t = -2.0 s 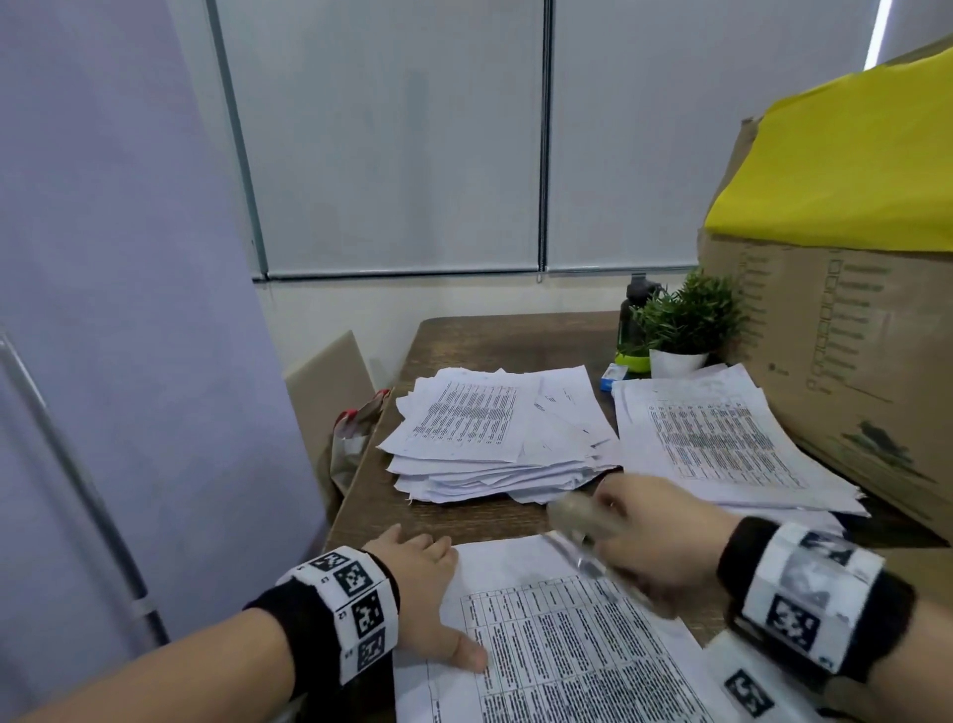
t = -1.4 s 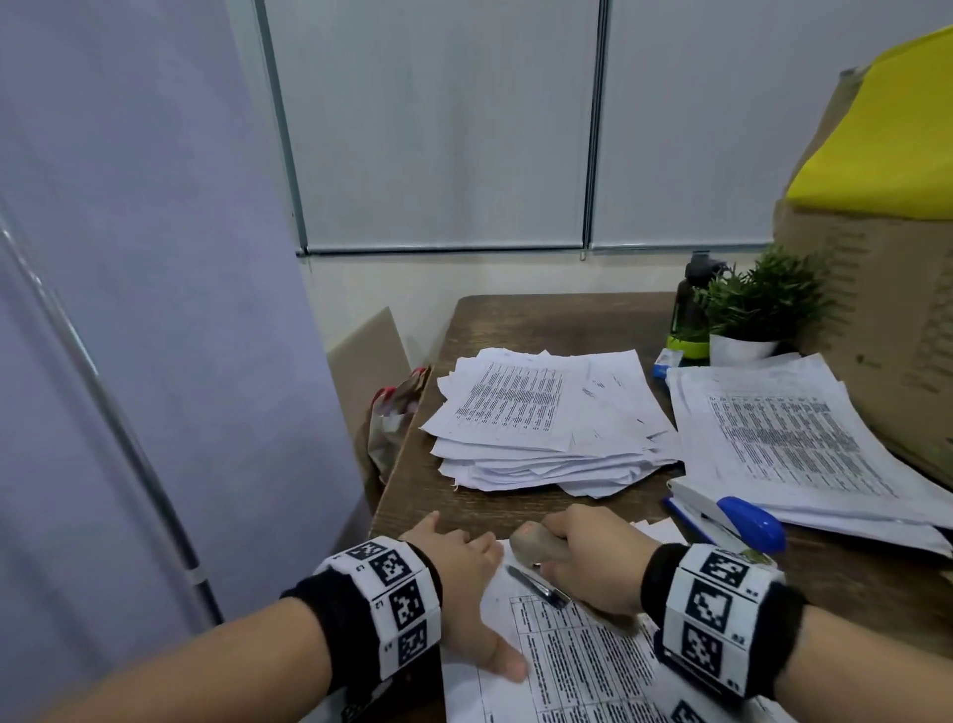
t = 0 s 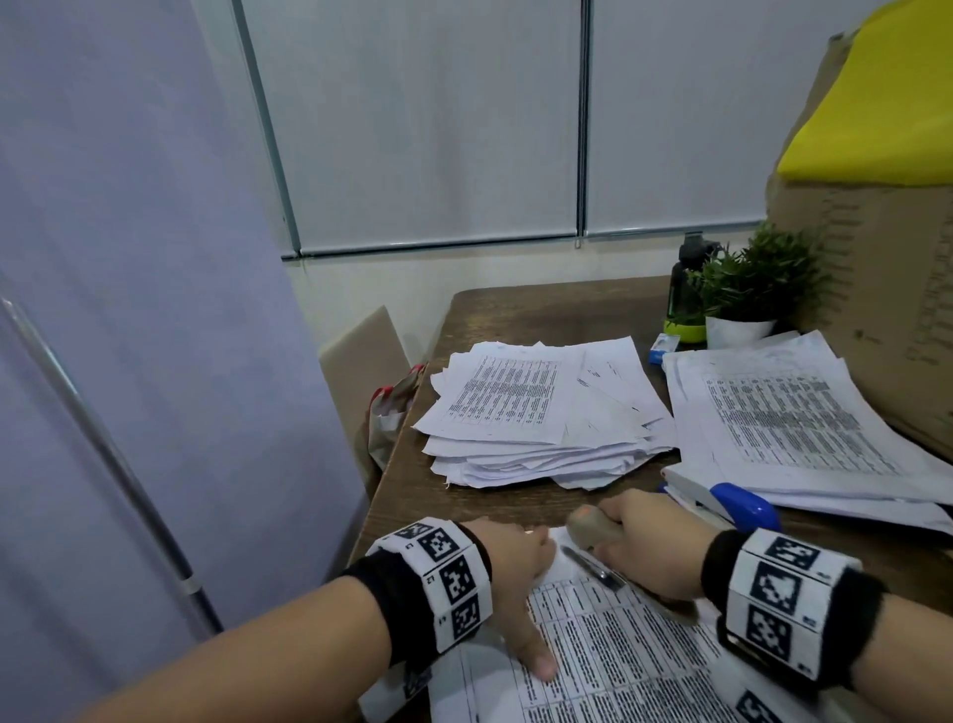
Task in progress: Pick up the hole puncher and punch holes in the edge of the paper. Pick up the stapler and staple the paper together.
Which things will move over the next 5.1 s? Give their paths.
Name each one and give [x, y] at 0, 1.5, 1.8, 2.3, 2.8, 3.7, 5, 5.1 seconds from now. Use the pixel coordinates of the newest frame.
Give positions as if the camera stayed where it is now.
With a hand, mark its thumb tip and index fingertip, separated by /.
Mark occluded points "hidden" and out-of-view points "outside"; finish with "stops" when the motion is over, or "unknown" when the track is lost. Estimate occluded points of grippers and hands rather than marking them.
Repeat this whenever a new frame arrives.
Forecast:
beige stapler-style puncher: [605, 549] [608, 507] [616, 489] [483, 450] [349, 471] [423, 523] hidden hidden
blue and white stapler: [722, 505] [722, 505] [722, 505] [722, 505] [722, 505] [722, 505] [715, 481] [723, 404]
printed paper set: [596, 648] [596, 648] [596, 648] [596, 648] [596, 648] [596, 648] [609, 561] [598, 550]
left hand: [548, 670]/[553, 532] [568, 666]/[593, 541] [579, 521]/[553, 477] [478, 491]/[484, 463] [372, 486]/[380, 492] [327, 514]/[338, 522] [480, 464]/[485, 445] [471, 454]/[476, 434]
right hand: [593, 532]/[599, 542] [593, 487]/[610, 501] [620, 493]/[599, 492] [490, 469]/[483, 459] [379, 491]/[386, 472] [474, 523]/[463, 532] [725, 471]/[738, 477] [734, 417]/[730, 413]

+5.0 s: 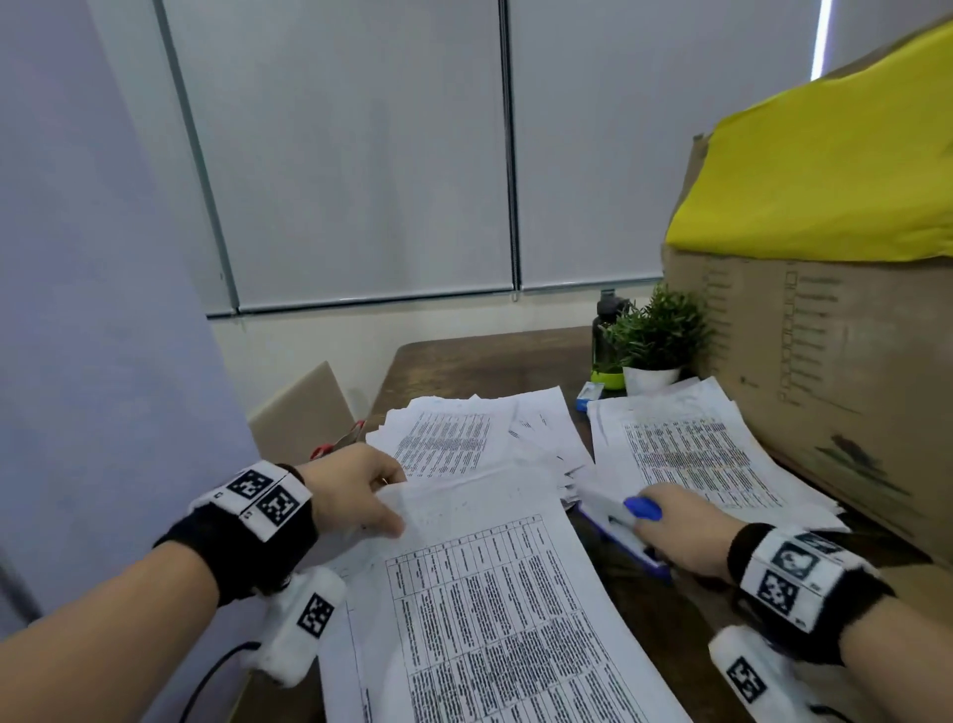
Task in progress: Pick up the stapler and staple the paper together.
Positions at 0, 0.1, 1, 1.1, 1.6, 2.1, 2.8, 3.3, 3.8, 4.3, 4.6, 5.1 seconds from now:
blue and white stapler: [625, 525] [623, 452] [641, 467] [641, 447] [605, 447] [604, 460] [690, 192] [545, 224] [609, 277] [648, 447] [723, 408] [673, 469]
printed paper set: [491, 619] [481, 609] [528, 532] [527, 509] [511, 462] [503, 460] [491, 461] [551, 485] [512, 508] [554, 451] [660, 412] [687, 432]
left hand: [398, 527]/[402, 508] [388, 517]/[392, 498] [382, 471]/[390, 463] [414, 458]/[414, 455] [442, 388]/[410, 370] [430, 379]/[405, 369] [409, 371]/[410, 353] [452, 388]/[463, 371] [425, 426]/[434, 423] [457, 393]/[459, 399] [487, 472]/[480, 462] [484, 502]/[482, 486]
right hand: [628, 515]/[637, 520] [626, 465]/[623, 462] [613, 475]/[582, 440] [611, 451]/[583, 418] [586, 464]/[545, 414] [585, 481]/[553, 446] [641, 187]/[664, 170] [504, 198]/[528, 226] [585, 235]/[590, 262] [606, 419]/[615, 436] [693, 390]/[722, 402] [653, 488]/[669, 482]

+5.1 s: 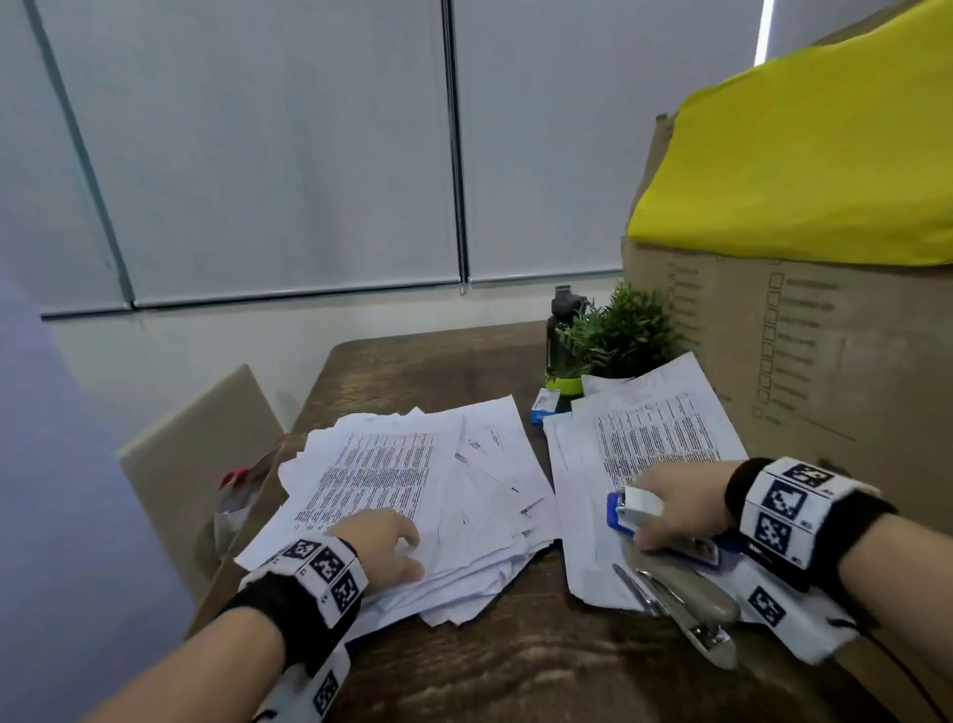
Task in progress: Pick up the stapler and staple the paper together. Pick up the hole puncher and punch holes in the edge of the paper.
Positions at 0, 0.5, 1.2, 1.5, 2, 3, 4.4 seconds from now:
beige stapler-style puncher: [685, 604] [685, 604] outside [705, 591] [678, 577] [615, 545] [440, 717]
blue and white stapler: [655, 522] [691, 614] [682, 608] [703, 501] [652, 601] [637, 618] [637, 618]
printed paper set with red writing: [372, 480] [364, 495] [359, 610] [387, 697] outside outside outside
left hand: [422, 563]/[420, 537] [427, 582]/[406, 571] [389, 662]/[388, 669] [427, 653]/[413, 628] outside/[419, 680] outside outside
right hand: [631, 545]/[647, 531] [644, 657]/[649, 588] [719, 712]/[705, 642] [709, 570]/[728, 542] [618, 620]/[629, 557] [609, 528]/[599, 490] [435, 639]/[433, 670]

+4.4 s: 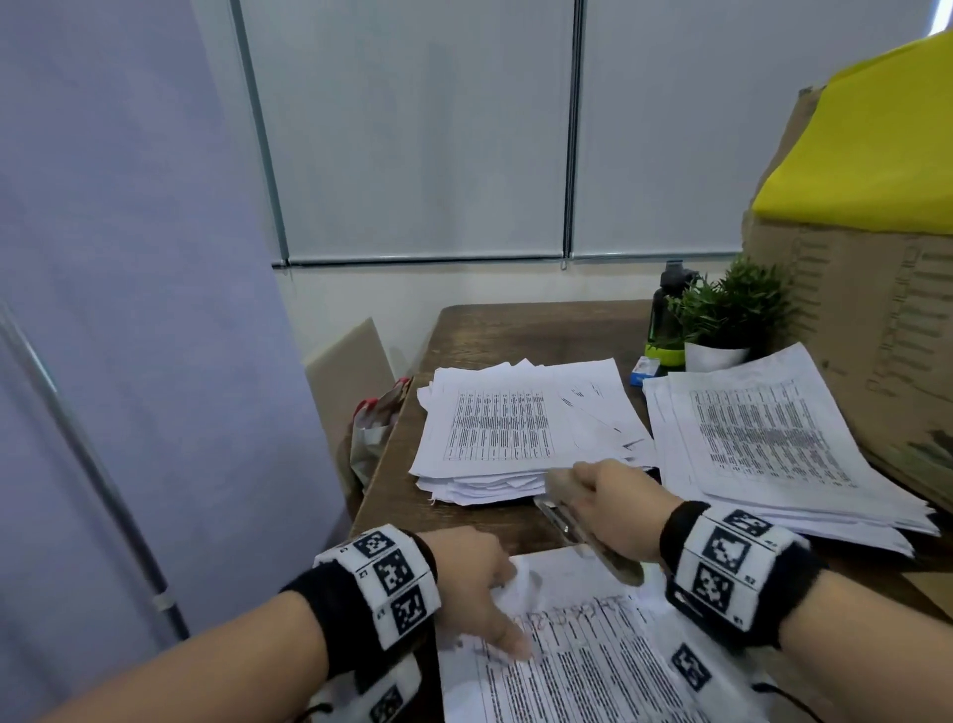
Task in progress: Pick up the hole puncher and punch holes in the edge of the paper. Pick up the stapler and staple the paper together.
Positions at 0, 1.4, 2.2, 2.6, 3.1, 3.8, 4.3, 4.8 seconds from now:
beige stapler-style puncher: [584, 522] [641, 549] [630, 560] [627, 537] [494, 497] [372, 557] [678, 453] [843, 556]
printed paper set with red writing: [573, 656] [573, 656] [573, 656] [573, 656] [573, 656] [573, 656] [483, 665] [567, 629]
left hand: [529, 654]/[497, 583] [564, 669]/[507, 598] [586, 685]/[600, 565] [540, 630]/[522, 557] [476, 526]/[488, 515] [303, 521]/[323, 523] [446, 561]/[418, 547] [484, 519]/[472, 509]
right hand: [569, 493]/[568, 513] [607, 514]/[621, 538] [628, 556]/[625, 558] [612, 510]/[599, 504] [509, 517]/[500, 504] [456, 550]/[437, 554] [693, 434]/[697, 405] [692, 472]/[709, 473]

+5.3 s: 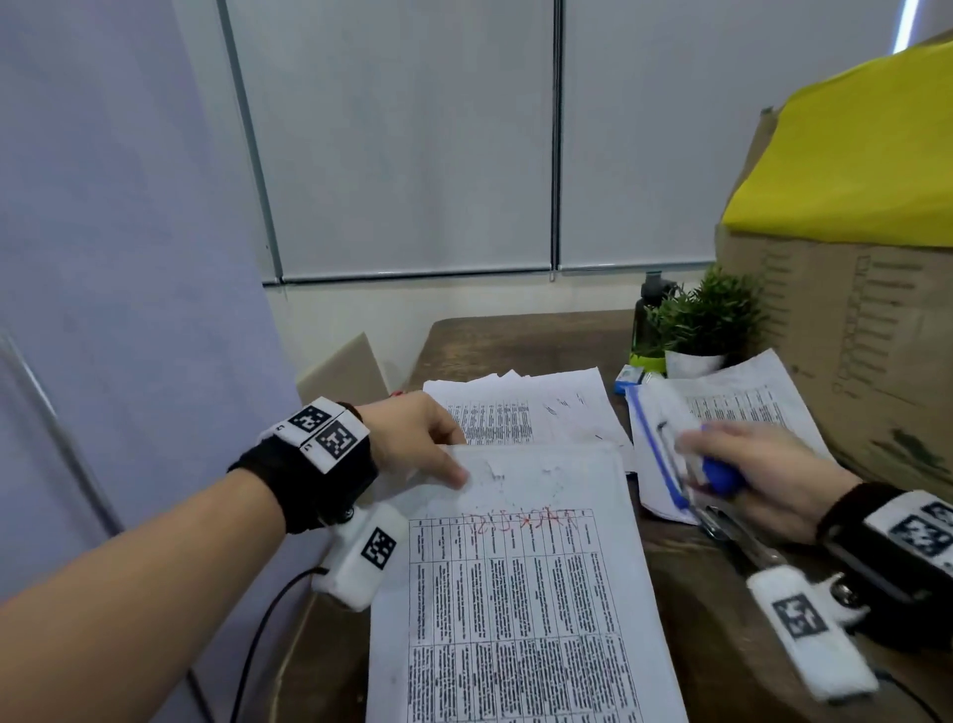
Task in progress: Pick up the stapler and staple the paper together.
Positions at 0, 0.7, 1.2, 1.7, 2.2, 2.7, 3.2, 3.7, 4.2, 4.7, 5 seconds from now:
beige stapler-style puncher: [737, 537] [737, 537] [737, 537] [737, 537] [737, 537] [737, 537] [737, 537] [737, 537] [737, 537] [737, 537] [710, 509]
blue and white stapler: [675, 444] [667, 446] [682, 389] [674, 433] [716, 161] [604, 209] [577, 327] [673, 438] [757, 394] [714, 495] [737, 557]
printed paper set with red writing: [514, 604] [536, 519] [553, 429] [555, 427] [581, 446] [614, 473] [575, 519] [541, 481] [714, 416] [705, 452] [705, 452]
left hand: [469, 483]/[460, 473] [457, 423]/[455, 430] [492, 346]/[463, 324] [469, 370]/[470, 340] [492, 376]/[504, 358] [503, 395]/[519, 383] [512, 445]/[522, 448] [453, 433]/[463, 435] [510, 470]/[500, 462] [526, 467]/[518, 483] [506, 460]/[499, 466]
right hand: [677, 436]/[676, 444] [654, 464]/[611, 435] [660, 414]/[622, 358] [658, 447]/[630, 413] [669, 132]/[698, 133] [558, 173]/[577, 225] [543, 327]/[567, 312] [634, 406]/[631, 423] [733, 385]/[763, 384] [708, 506]/[724, 502] [731, 574]/[728, 536]

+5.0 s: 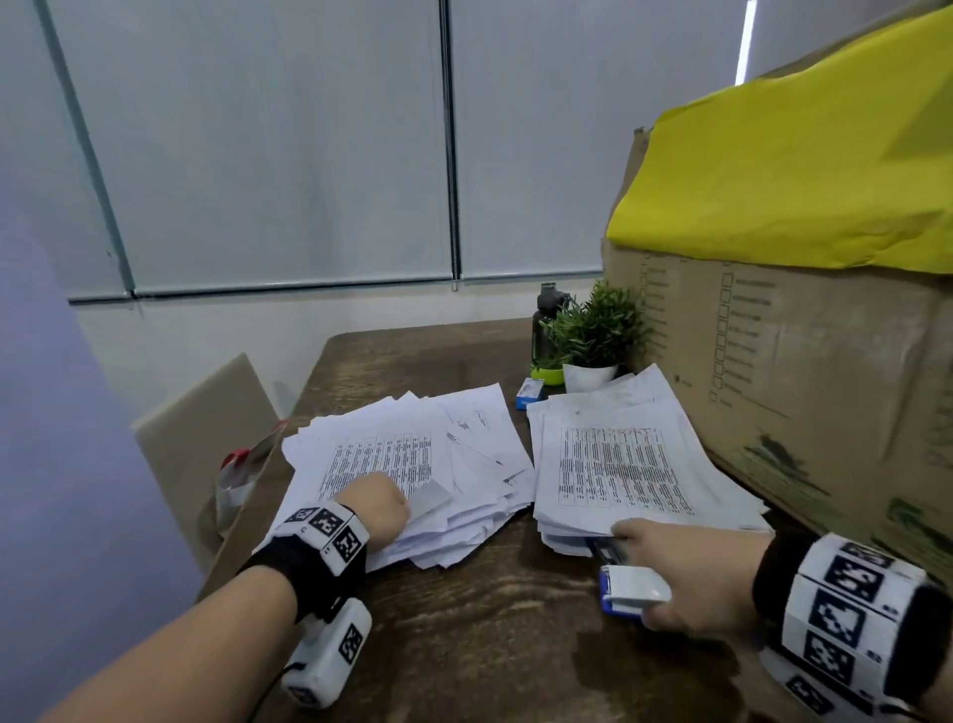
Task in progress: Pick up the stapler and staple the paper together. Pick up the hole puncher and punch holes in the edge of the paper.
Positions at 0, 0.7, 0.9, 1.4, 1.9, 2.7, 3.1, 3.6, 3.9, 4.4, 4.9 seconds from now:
beige stapler-style puncher: [608, 553] [597, 564] [594, 624] [631, 643] [631, 643] [459, 687] [369, 693] [319, 670] [317, 644] [434, 656] [406, 640]
blue and white stapler: [637, 592] [641, 608] [637, 694] [637, 501] [609, 570] stops
printed paper set: [377, 470] [340, 654] [326, 718] outside outside outside outside stops
left hand: [393, 509]/[382, 523] [384, 580]/[356, 603] [398, 628]/[364, 645] outside/[386, 655] outside/[389, 721] outside outside/[310, 656] outside/[309, 666] outside/[307, 659] outside/[349, 643] outside/[376, 630]
right hand: [632, 622]/[627, 571] [631, 642]/[600, 527] outside/[572, 605] [594, 485]/[615, 460] [584, 570]/[614, 565] [467, 668]/[466, 660] [347, 664]/[371, 686] [326, 656]/[335, 671] [317, 616]/[329, 615] [413, 640]/[426, 642] [413, 615]/[415, 635]

